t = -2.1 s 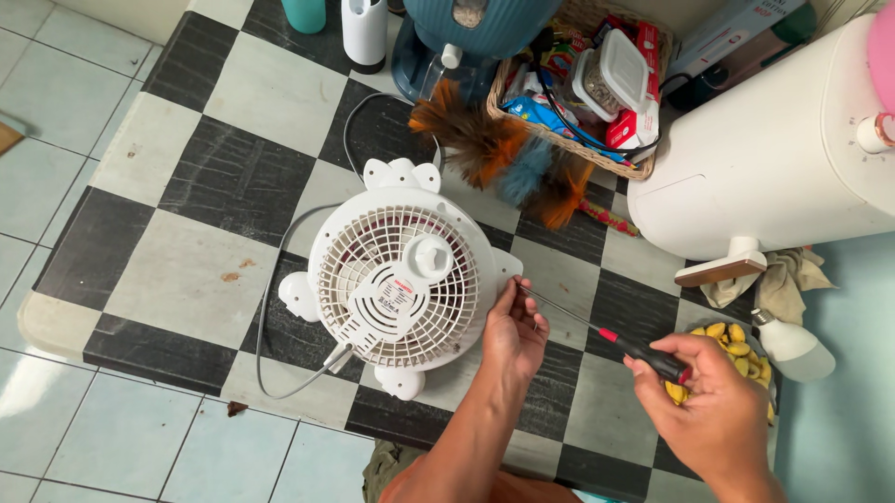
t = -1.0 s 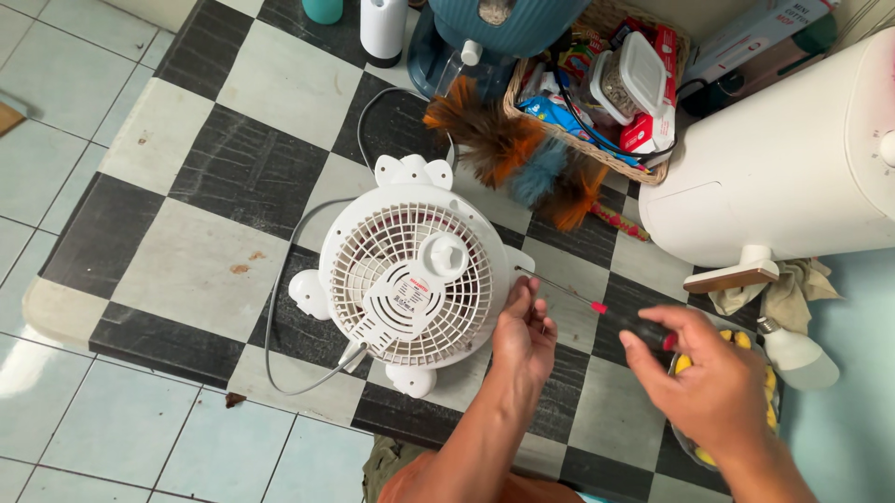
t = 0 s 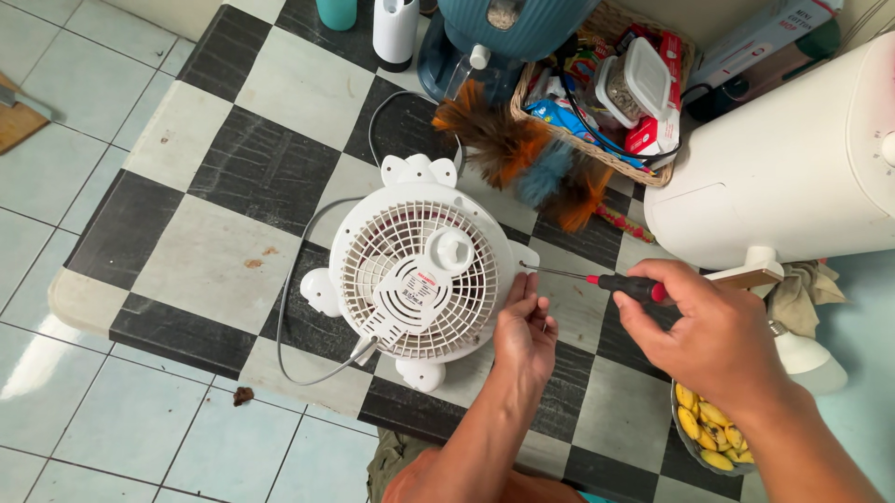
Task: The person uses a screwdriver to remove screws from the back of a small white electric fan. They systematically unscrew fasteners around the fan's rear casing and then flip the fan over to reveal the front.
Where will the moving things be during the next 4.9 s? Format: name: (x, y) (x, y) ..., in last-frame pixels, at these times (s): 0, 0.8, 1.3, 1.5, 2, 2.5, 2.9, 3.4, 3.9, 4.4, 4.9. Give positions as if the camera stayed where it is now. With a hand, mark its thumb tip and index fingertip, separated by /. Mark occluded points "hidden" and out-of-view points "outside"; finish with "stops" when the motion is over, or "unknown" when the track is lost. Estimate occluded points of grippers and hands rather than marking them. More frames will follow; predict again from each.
red and black screwdriver: (604, 281) (595, 275) (591, 266) (595, 260) (562, 254) (555, 251) (556, 243) (546, 248) (546, 247) (549, 246) (565, 237)
left hand: (532, 298)/(525, 274) (531, 299)/(523, 273) (540, 304)/(536, 282) (512, 295)/(522, 271) (488, 318)/(471, 241) (489, 316)/(466, 240) (487, 317)/(465, 241) stops
right hand: (620, 300)/(639, 271) (604, 292)/(625, 264) (561, 266)/(628, 279) (563, 263)/(616, 267) (572, 262)/(562, 242) (561, 244)/(595, 234) (563, 226)/(579, 221) (551, 228)/(588, 240) (557, 242)/(569, 222) (553, 243)/(584, 221) (552, 253)/(555, 237)

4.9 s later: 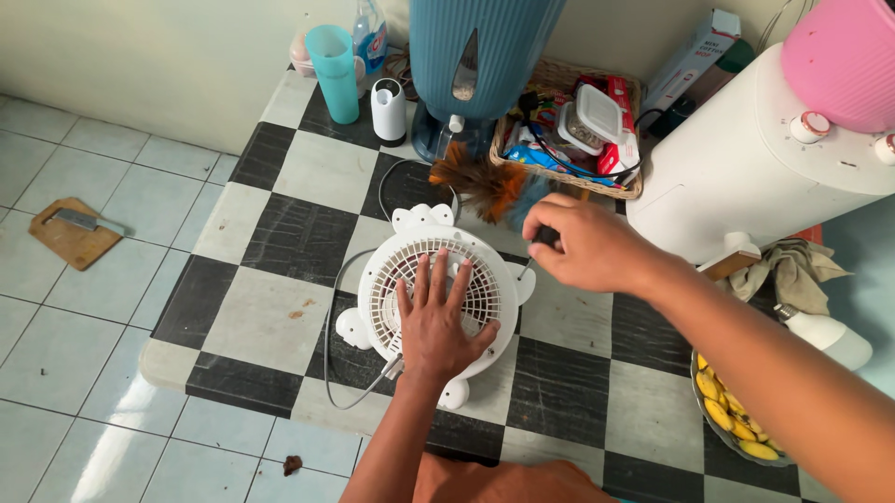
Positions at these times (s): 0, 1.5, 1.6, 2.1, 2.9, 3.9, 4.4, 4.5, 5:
right hand: (534, 253)/(535, 240) (533, 248)/(535, 232) (531, 248)/(533, 236) (535, 257)/(524, 239) (529, 250)/(538, 236) (541, 238)/(522, 223) (541, 239)/(521, 231) (538, 242)/(526, 232) (544, 252)/(527, 242)

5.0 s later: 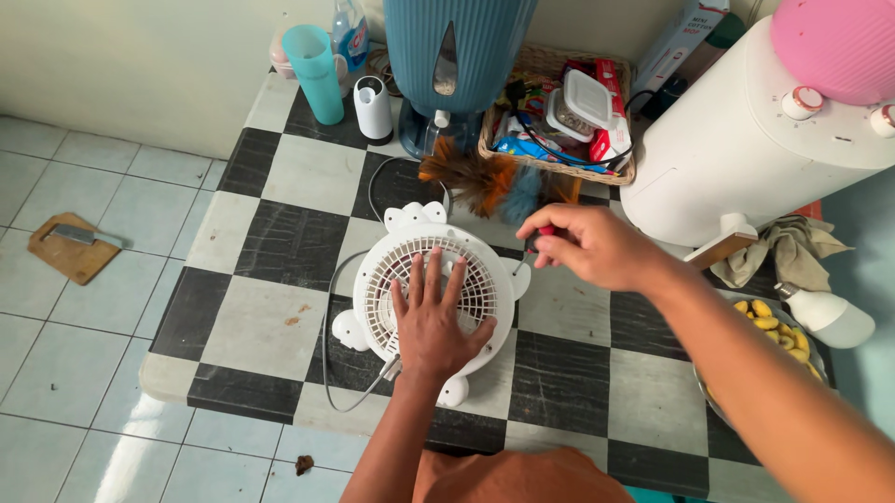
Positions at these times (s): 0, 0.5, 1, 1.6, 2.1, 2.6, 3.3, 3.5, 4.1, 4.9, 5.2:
small white electric fan: (432, 298) (436, 297) (442, 297) (450, 297) (455, 294) (446, 287) (437, 289) stops
red and black screwdriver: (536, 240) (547, 252) (565, 265) (575, 264) (567, 270) (584, 249) (575, 253) stops
left hand: (489, 323)/(460, 258) (498, 325)/(474, 259) (508, 329)/(493, 264) (517, 319)/(503, 254) (521, 307)/(505, 253) (545, 273)/(539, 272) (541, 274)/(537, 275) (539, 275)/(535, 276) stops
right hand: (539, 247)/(522, 238) (529, 266)/(543, 254) (570, 268)/(563, 255) (576, 265)/(581, 251) (571, 253)/(602, 265) (578, 256)/(582, 239) (581, 263)/(587, 246) (586, 259)/(591, 250) (589, 257)/(595, 250) (570, 253)/(595, 252) (579, 256)/(583, 242)

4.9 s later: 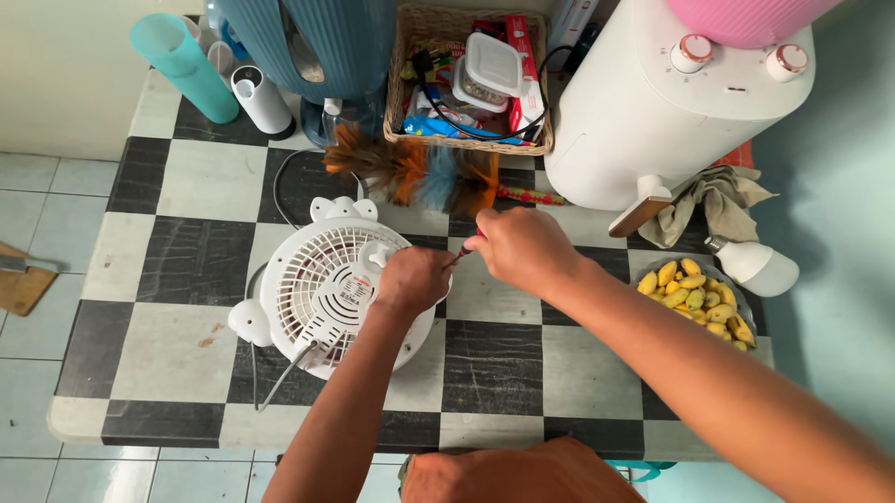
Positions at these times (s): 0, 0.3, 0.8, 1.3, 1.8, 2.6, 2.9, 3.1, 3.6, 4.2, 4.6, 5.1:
red and black screwdriver: (468, 249) (463, 249) (460, 256) (459, 254) (471, 250) (597, 261) (555, 288) (546, 301) (542, 301) (494, 294) (449, 305) (436, 267)
left hand: (452, 267)/(450, 269) (449, 267)/(447, 269) (449, 269)/(444, 271) (446, 269)/(443, 272) (442, 275)/(448, 271) (432, 290)/(447, 259) (399, 297)/(400, 267) (362, 304)/(331, 270) (345, 313)/(309, 283) (425, 322)/(424, 306) (423, 301)/(432, 303) (392, 277)/(399, 273)
right hand: (466, 245)/(494, 240) (472, 249)/(476, 232) (461, 249)/(492, 247) (462, 254)/(479, 247) (449, 255)/(486, 261) (585, 233)/(577, 226) (544, 298)/(551, 291) (539, 313)/(548, 306) (538, 312)/(544, 304) (480, 312)/(480, 309) (430, 315)/(431, 307) (439, 287)/(437, 267)

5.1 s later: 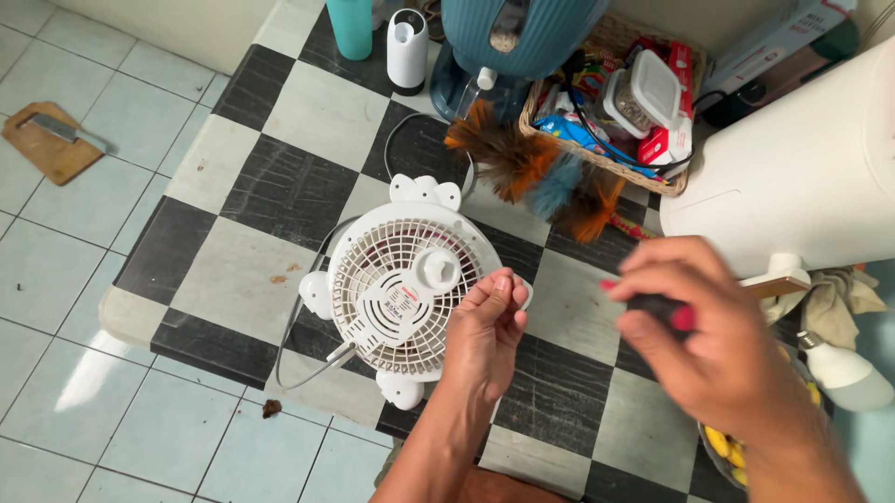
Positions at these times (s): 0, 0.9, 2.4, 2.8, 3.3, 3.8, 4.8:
red and black screwdriver: (626, 296) (691, 338) (596, 262) (573, 253) (547, 250) (537, 249) (496, 218)
left hand: (502, 278)/(509, 276) (508, 283)/(503, 278) (506, 248)/(501, 242) (513, 261)/(510, 250) stops
right hand: (624, 317)/(629, 297) (750, 360)/(733, 331) (617, 273)/(612, 255) (589, 262)/(585, 244) (554, 260)/(553, 240) (543, 262)/(544, 242) (499, 226)/(513, 192)

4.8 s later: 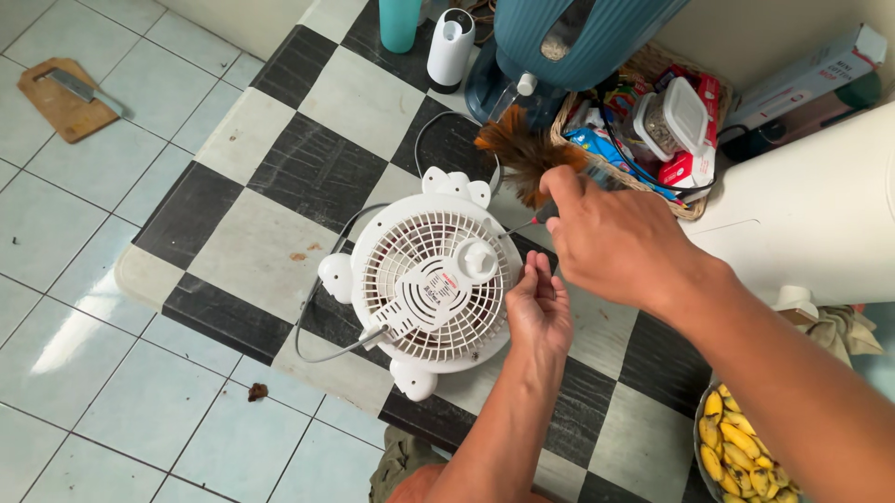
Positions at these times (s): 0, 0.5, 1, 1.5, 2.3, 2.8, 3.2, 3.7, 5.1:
red and black screwdriver: (543, 215) (548, 217) (543, 223) (534, 205) (518, 191) (513, 192) (507, 193) (504, 204) (508, 224)
left hand: (528, 267)/(529, 258) (545, 277)/(552, 271) (494, 339)/(434, 253) (498, 331)/(423, 262) (496, 327)/(414, 266) stops
right hand: (545, 224)/(563, 192) (557, 226)/(568, 198) (548, 215)/(577, 197) (542, 199)/(566, 173) (528, 196)/(531, 167) (515, 196)/(512, 156) (503, 193)/(528, 163) (498, 196)/(532, 177) (528, 209)/(525, 167)

